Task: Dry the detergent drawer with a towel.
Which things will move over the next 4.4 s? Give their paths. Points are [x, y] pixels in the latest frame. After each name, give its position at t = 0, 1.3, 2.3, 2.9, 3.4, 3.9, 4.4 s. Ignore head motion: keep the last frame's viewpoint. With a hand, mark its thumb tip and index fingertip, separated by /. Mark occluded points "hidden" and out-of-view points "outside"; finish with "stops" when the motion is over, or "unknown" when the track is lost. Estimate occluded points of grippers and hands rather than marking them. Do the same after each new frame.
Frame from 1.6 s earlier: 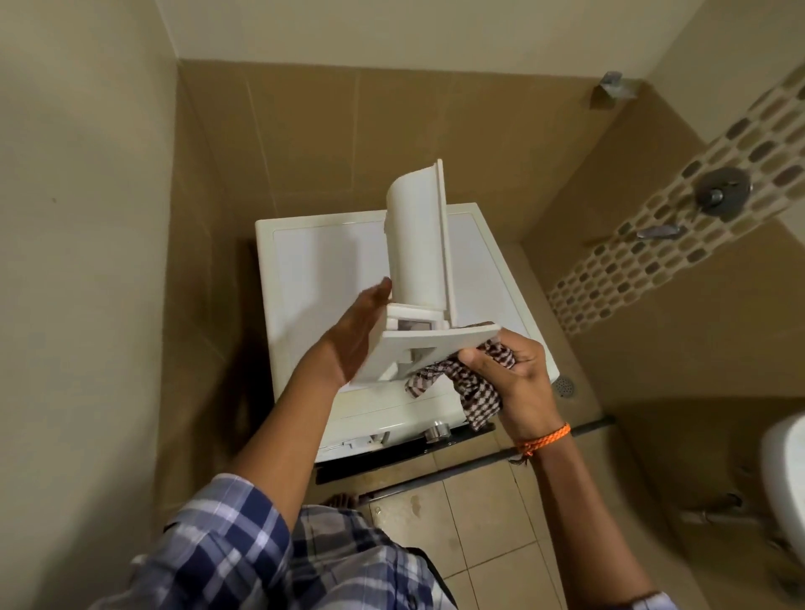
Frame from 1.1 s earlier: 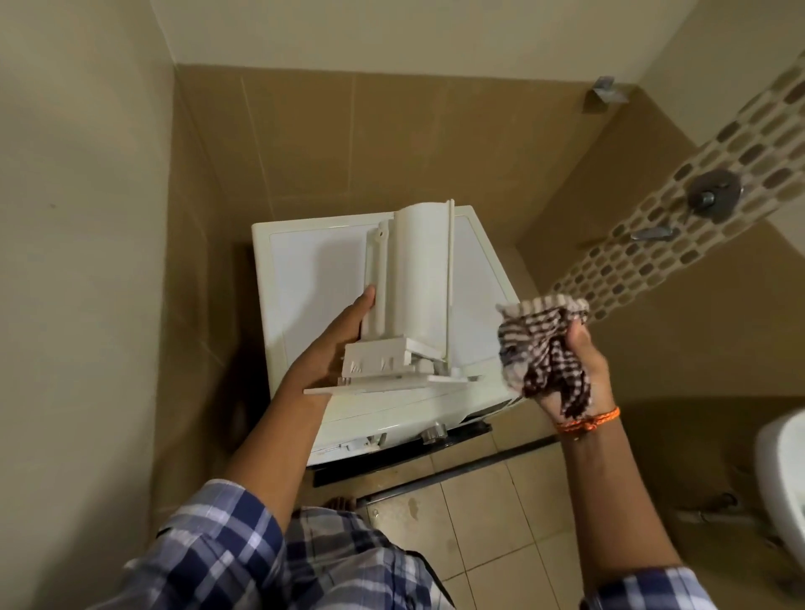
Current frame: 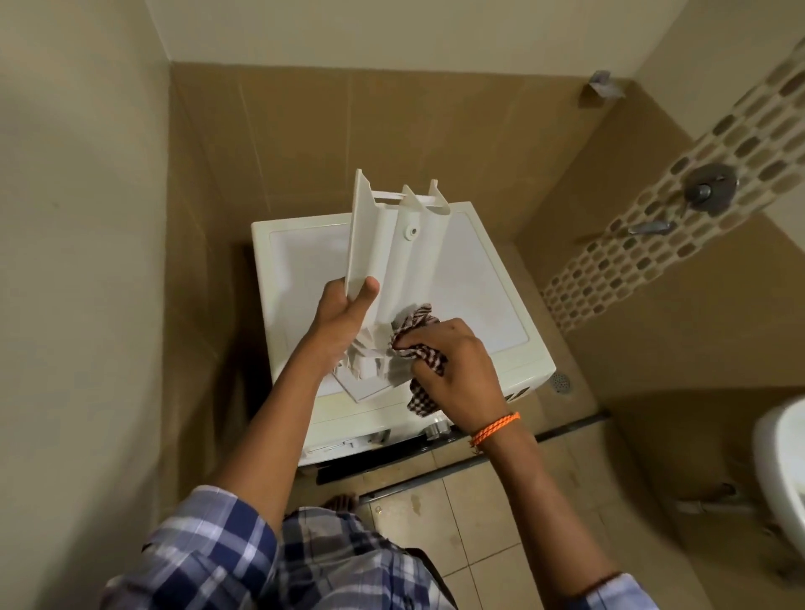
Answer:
white detergent drawer: [392, 283] [375, 283] [366, 278] [358, 282] [380, 323] [387, 305] [359, 299]
checkered towel: [419, 356] [422, 346] [435, 329] [412, 368] [461, 387] [500, 298] [435, 303]
left hand: [378, 276]/[382, 291] [334, 256]/[356, 272] [325, 253]/[344, 267] [320, 240]/[355, 259] [352, 285]/[367, 295] [376, 269]/[369, 266] [299, 297]/[343, 300]
right hand: [414, 358]/[398, 335] [424, 348]/[418, 339] [427, 373]/[431, 340] [401, 363]/[397, 349] [455, 355]/[465, 344] [514, 277]/[511, 271] [448, 298]/[456, 279]

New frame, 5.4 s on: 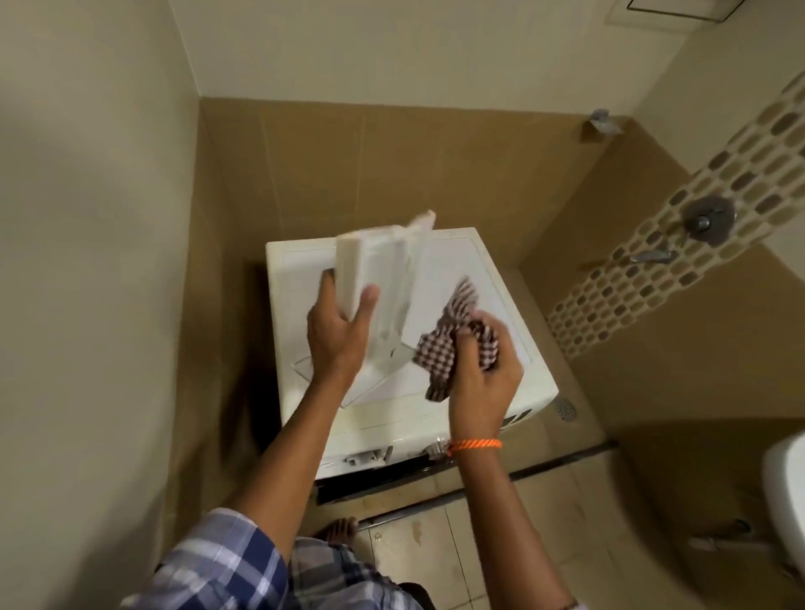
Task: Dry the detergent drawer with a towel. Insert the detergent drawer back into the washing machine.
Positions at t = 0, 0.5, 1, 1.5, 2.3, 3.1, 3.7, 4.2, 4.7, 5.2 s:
white detergent drawer: [377, 302] [373, 334] [361, 310] [373, 344] [376, 549] [351, 543] [342, 533] [345, 534] [347, 530] [350, 521]
checkered towel: [453, 342] [441, 302] [484, 297] [495, 379] [485, 543] [442, 536] [431, 526] [436, 525] [432, 521] [433, 506]
left hand: [371, 279]/[352, 271] [405, 354]/[376, 305] [382, 310]/[349, 288] [346, 290]/[338, 300] [336, 497]/[355, 531] [323, 499]/[329, 543] [315, 487]/[312, 533] [321, 490]/[329, 521] [319, 484]/[316, 532] [321, 473]/[328, 506]
right hand: [465, 332]/[468, 316] [438, 292]/[416, 281] [489, 292]/[476, 277] [484, 345]/[487, 348] [411, 539]/[404, 501] [379, 531]/[378, 508] [372, 521]/[374, 499] [375, 520]/[376, 497] [374, 517]/[375, 497] [377, 495]/[372, 480]

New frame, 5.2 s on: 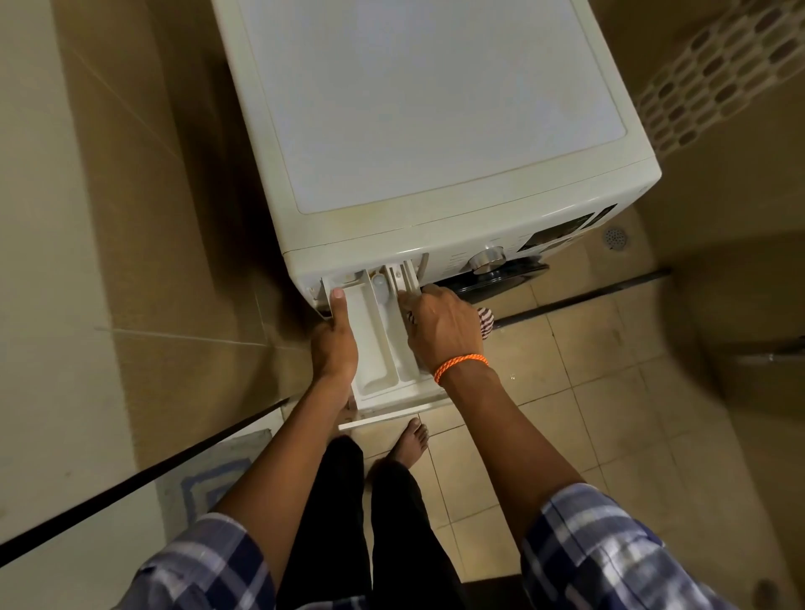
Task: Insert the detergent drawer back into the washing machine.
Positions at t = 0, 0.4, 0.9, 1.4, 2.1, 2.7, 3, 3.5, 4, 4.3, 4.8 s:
white detergent drawer: [381, 342] [380, 341] [370, 323] [380, 325] [376, 311] [362, 277] [361, 280] [380, 322] [385, 342] [379, 324] [362, 278]
checkered towel: [484, 322] [486, 320] [473, 298] [478, 362] [418, 382] [358, 321] [368, 323] [397, 412] [404, 449] [392, 406] [368, 338]
left hand: [338, 290]/[353, 328] [338, 292]/[355, 320] [359, 295]/[352, 296] [329, 383]/[331, 382] [336, 364]/[324, 356] [316, 281]/[318, 310] [302, 279]/[301, 289] [341, 364]/[345, 361] [344, 406]/[355, 392] [324, 357]/[339, 355] [317, 301]/[287, 295]
right hand: [412, 313]/[404, 297] [411, 308]/[404, 297] [402, 275]/[394, 275] [468, 342]/[468, 330] [422, 349]/[422, 349] [363, 289]/[364, 288] [381, 278]/[378, 284] [417, 370]/[407, 366] [423, 405]/[414, 407] [413, 366]/[404, 364] [370, 292]/[371, 297]

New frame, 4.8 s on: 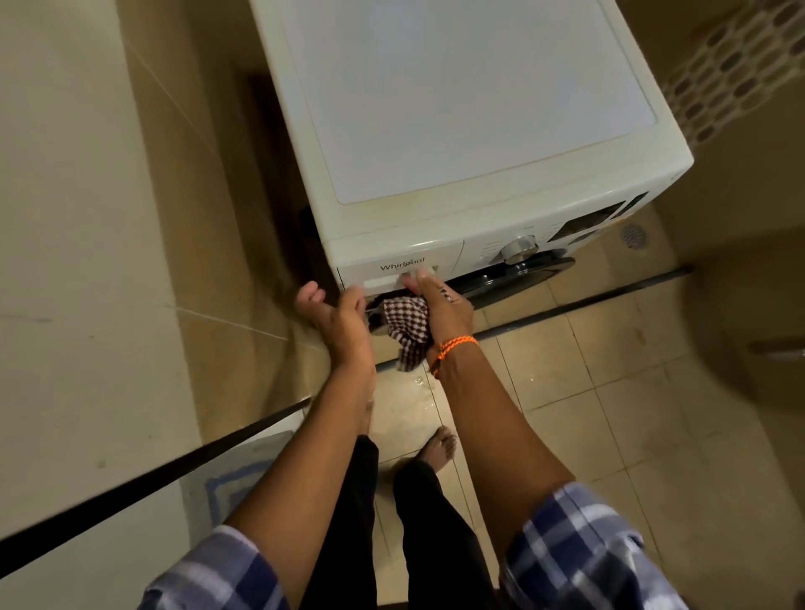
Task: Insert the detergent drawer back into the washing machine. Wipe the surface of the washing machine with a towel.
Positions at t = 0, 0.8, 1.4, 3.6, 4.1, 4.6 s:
checkered towel: [405, 326] [421, 170] [384, 183] hidden hidden [545, 189]
left hand: [357, 288]/[326, 285] [302, 190]/[309, 179] [302, 170]/[299, 165] [357, 165]/[351, 135] [361, 166]/[353, 136] [352, 165]/[342, 137]
right hand: [408, 279]/[407, 285] [483, 142]/[472, 125] [341, 191]/[344, 146] unknown

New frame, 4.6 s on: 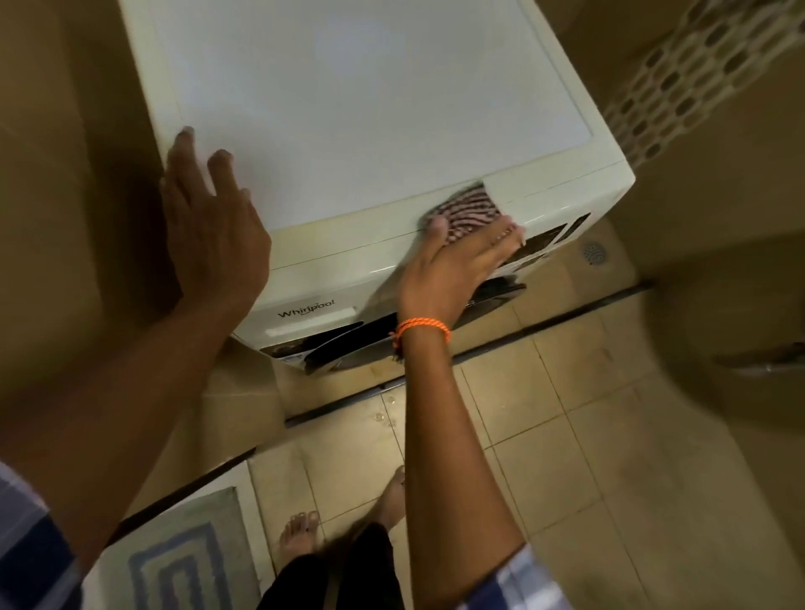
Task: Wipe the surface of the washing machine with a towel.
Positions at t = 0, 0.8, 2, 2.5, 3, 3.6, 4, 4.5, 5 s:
checkered towel: [465, 216] [329, 237] [358, 171] [474, 124] [402, 121] [335, 105] [309, 95] [519, 75] [197, 100]
left hand: [234, 194]/[218, 161] [220, 201]/[210, 164] [266, 184]/[226, 133] [267, 187]/[235, 140] [275, 190]/[218, 126] [275, 192]/[216, 126] [275, 196]/[206, 130] [276, 185]/[219, 139] [270, 194]/[223, 159]
right hand: [440, 217]/[510, 223] [274, 241]/[289, 188] [317, 188]/[312, 146] [437, 111]/[459, 93] [366, 134]/[365, 96] [294, 114]/[302, 81] [272, 111]/[262, 77] [484, 62]/[503, 52] [153, 118]/[138, 83]

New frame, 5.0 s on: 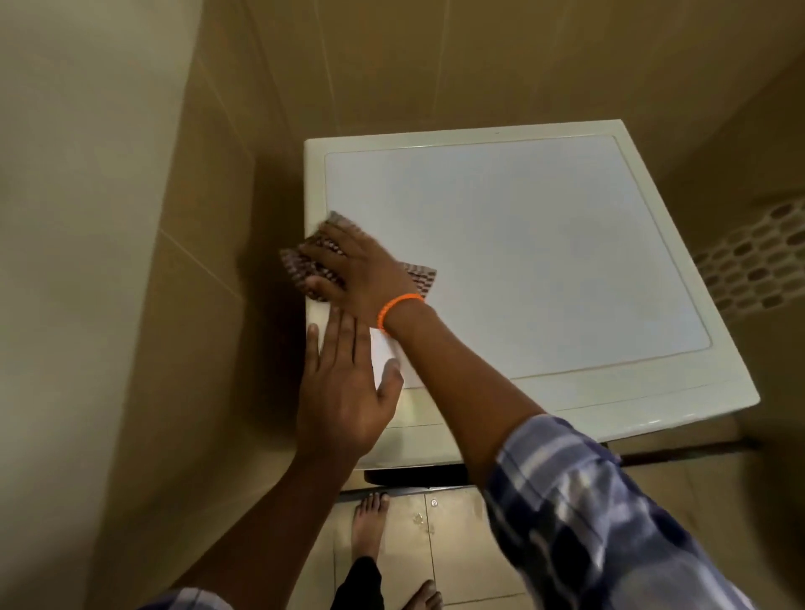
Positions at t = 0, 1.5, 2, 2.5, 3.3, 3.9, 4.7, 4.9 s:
checkered towel: [346, 262] [644, 212] [338, 234] [635, 182] [462, 155] [396, 160] [613, 163] [570, 192]
right hand: [311, 279]/[306, 246] [619, 205]/[636, 196] [304, 245]/[313, 207] [607, 176]/[625, 168] [435, 156]/[449, 138] [361, 157]/[380, 133] [595, 149]/[628, 152] [542, 189]/[565, 169]

